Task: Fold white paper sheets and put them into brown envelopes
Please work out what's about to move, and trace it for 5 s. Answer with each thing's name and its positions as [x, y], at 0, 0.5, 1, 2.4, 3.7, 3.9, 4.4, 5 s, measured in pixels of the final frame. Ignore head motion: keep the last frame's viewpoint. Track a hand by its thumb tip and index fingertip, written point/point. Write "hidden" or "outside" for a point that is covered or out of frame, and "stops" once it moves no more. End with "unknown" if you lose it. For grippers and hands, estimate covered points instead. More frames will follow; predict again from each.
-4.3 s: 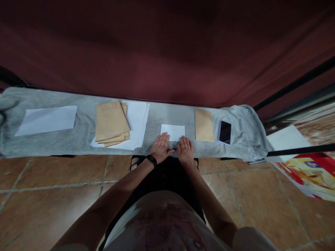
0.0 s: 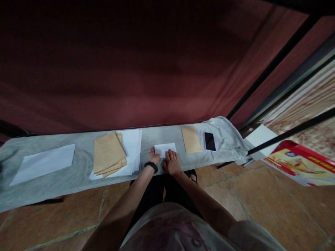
right hand: [164, 163]/[166, 153] [172, 149]/[166, 149] [168, 155]/[166, 150] [163, 153]/[163, 146] [166, 164]/[165, 156] [167, 164]/[166, 155] [168, 163]/[169, 154] [170, 156]/[173, 149]

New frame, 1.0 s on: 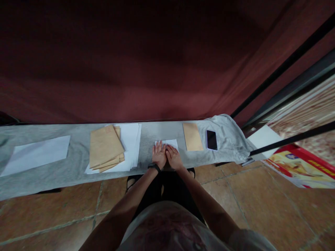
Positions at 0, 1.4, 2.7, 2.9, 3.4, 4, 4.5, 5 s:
left hand: [163, 152]/[165, 144] [163, 164]/[162, 153] [163, 166]/[163, 155] [165, 164]/[165, 153] [169, 154]/[169, 145] [163, 153]/[161, 144] [163, 153]/[161, 144] [158, 155]/[157, 146]
right hand: [168, 152]/[166, 147] [163, 150]/[162, 142] [166, 162]/[165, 153] [167, 161]/[166, 152] [168, 160]/[169, 151] [170, 154]/[174, 146] [167, 149]/[169, 142] [171, 150]/[175, 142]

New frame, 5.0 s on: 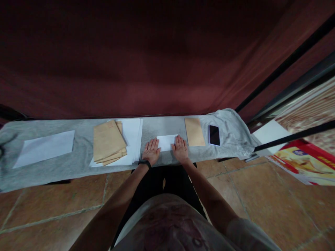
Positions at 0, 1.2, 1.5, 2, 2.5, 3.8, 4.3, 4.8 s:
left hand: [159, 149]/[158, 140] [159, 147]/[161, 147] [157, 136]/[157, 135] [157, 144]/[158, 137] [163, 152]/[161, 143] [169, 163]/[168, 151] [169, 155]/[168, 146] [162, 149]/[158, 141]
right hand: [173, 145]/[176, 137] [177, 148]/[174, 144] [180, 137]/[178, 138] [178, 141]/[177, 138] [168, 150]/[169, 142] [168, 150]/[169, 142] [170, 150]/[171, 141] [169, 149]/[173, 141]

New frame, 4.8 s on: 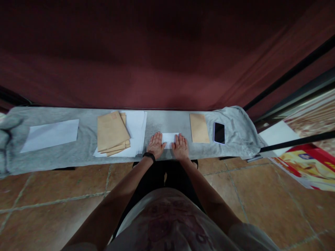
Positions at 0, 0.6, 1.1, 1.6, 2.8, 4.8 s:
brown paper envelope: [112, 130] [111, 130] [113, 129] [116, 137] [150, 147] [161, 157]
left hand: [165, 144]/[162, 135] [118, 141]/[102, 138] [112, 141]/[105, 140] [133, 144]/[129, 144] [162, 160]/[160, 143] [161, 166]/[170, 150]

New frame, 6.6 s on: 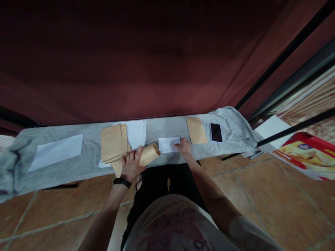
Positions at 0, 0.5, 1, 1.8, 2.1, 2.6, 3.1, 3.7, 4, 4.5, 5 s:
folded white paper sheet: [170, 145] [170, 147] [170, 151] [173, 149] [175, 148] [167, 154] [170, 152] [175, 150] [177, 149] hidden hidden
brown paper envelope: [136, 159] [137, 158] [139, 160] [143, 161] [144, 160] [146, 158] [154, 157] [159, 153] [160, 154] [165, 142] [167, 139]
left hand: [144, 166]/[140, 147] [146, 166]/[142, 147] [146, 168]/[143, 148] [148, 169]/[149, 149] [150, 169]/[149, 149] [152, 167]/[152, 147] [159, 166]/[161, 146] [163, 162]/[166, 143] [163, 162]/[166, 143] [164, 154]/[156, 139] [168, 150]/[165, 148]
right hand: [175, 145]/[178, 142] [181, 145]/[180, 146] [180, 149]/[179, 151] [181, 146]/[180, 148] [182, 146]/[181, 148] [172, 155]/[171, 160] [172, 157]/[170, 160] [177, 154]/[179, 151] [177, 155]/[178, 149] [178, 149]/[178, 150] [176, 151]/[175, 149]

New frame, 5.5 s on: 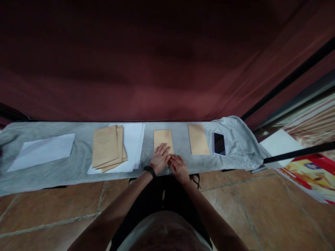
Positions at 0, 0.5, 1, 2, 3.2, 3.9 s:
left hand: [168, 156]/[169, 147] [172, 141]/[173, 133] [170, 150]/[172, 143] [169, 176]/[173, 163] stops
right hand: [172, 165]/[168, 160] [171, 165]/[168, 160] [172, 165]/[168, 161] [166, 150]/[164, 143] [162, 141]/[161, 133] [156, 153]/[151, 148]

